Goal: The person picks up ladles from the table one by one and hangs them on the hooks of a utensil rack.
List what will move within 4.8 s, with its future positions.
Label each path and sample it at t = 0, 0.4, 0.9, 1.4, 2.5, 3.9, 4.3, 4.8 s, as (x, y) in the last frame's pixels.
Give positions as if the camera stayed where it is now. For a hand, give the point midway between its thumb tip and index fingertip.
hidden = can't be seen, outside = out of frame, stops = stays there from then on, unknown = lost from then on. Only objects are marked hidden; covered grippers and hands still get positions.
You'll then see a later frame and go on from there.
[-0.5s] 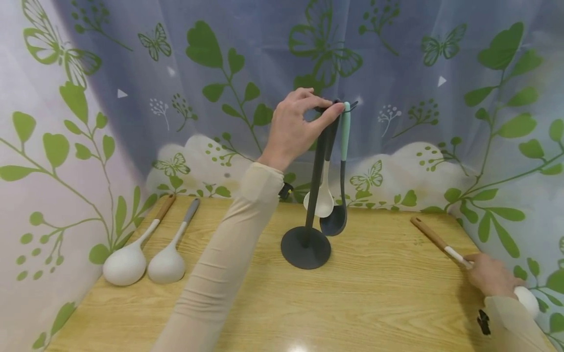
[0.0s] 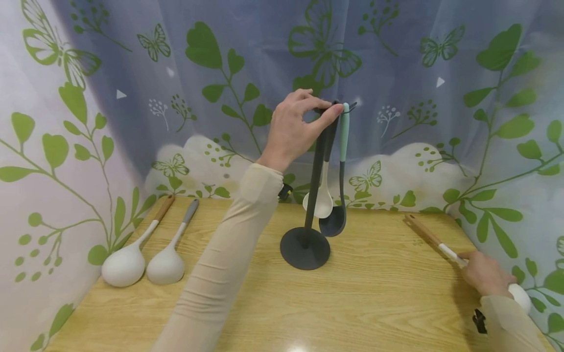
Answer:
white ladle with wooden handle: (458, 260) (451, 256) (443, 251) (432, 239) (413, 214) (383, 184) (382, 180) (380, 177)
right hand: (455, 255) (449, 253) (442, 250) (432, 241) (411, 216) (381, 191) (380, 187) (379, 186)

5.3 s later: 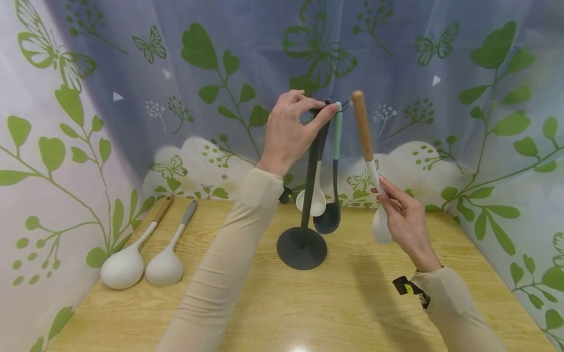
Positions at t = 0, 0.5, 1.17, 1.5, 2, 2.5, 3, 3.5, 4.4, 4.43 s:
white ladle with wooden handle: (374, 175) (370, 175) (363, 175) (360, 177) (346, 180) (340, 180) stops
left hand: (330, 113) (329, 114) (329, 114) (328, 113) (316, 107) (316, 109) (316, 109) stops
right hand: (373, 185) (370, 185) (365, 187) (361, 190) (345, 193) (339, 193) (335, 191) (348, 154) (319, 106) (319, 106)

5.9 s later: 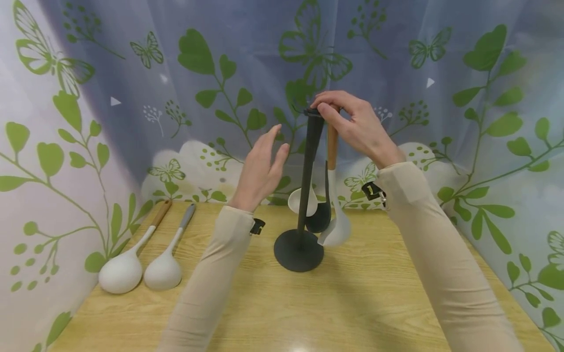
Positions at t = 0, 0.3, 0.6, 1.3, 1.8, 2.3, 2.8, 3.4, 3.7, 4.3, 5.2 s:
white ladle with grey handle: (172, 245) (172, 245) (172, 245) (172, 245) (172, 245) (172, 245) (172, 245) (188, 231) (185, 233) (187, 215) (188, 195)
left hand: (284, 136) (273, 161) (266, 178) (245, 197) (229, 208) (208, 218) (195, 229) (186, 235) (186, 237) (187, 223) (189, 197)

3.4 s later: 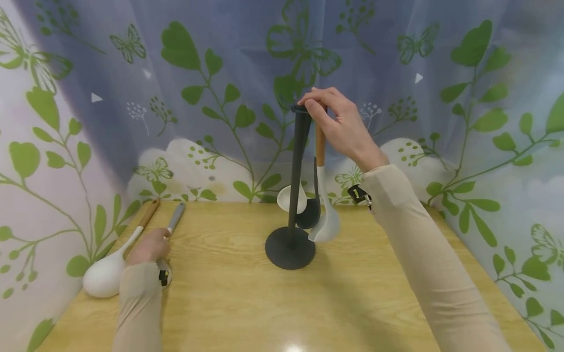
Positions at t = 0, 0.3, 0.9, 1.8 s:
white ladle with grey handle: (167, 235) (165, 237) (164, 219) (163, 198)
left hand: (174, 236) (175, 238) (175, 223) (177, 197)

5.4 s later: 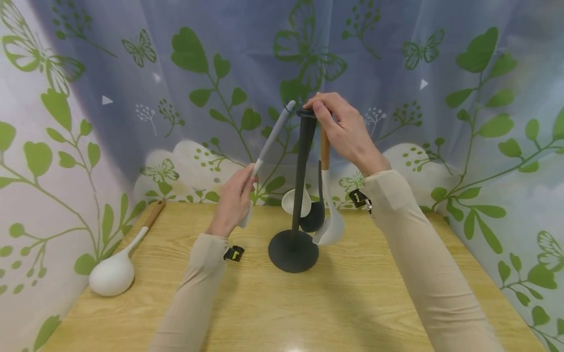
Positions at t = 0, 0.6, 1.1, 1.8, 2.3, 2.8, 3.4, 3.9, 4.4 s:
white ladle with grey handle: (256, 168) (263, 172) (271, 172) (275, 169) stops
left hand: (258, 172) (264, 174) (273, 179) (276, 175) (278, 175) (270, 178) (247, 190) (226, 196) (207, 199)

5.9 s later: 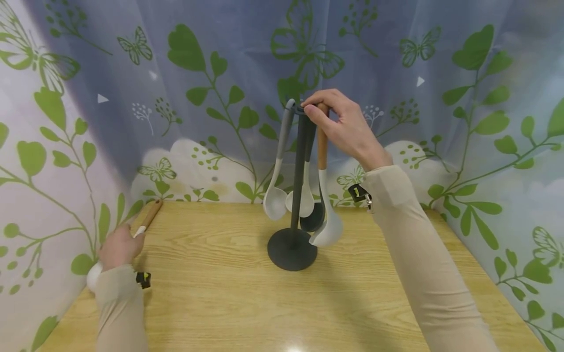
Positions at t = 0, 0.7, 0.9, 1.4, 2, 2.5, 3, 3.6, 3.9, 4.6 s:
white ladle with wooden handle: (135, 238) (132, 241) (131, 242) (130, 238) (136, 215) (156, 201) (168, 190) (188, 187) (199, 187) (209, 183)
left hand: (145, 228) (140, 245) (138, 247) (138, 246) (145, 215) (164, 204) (176, 195) (195, 192) (204, 193) (213, 190)

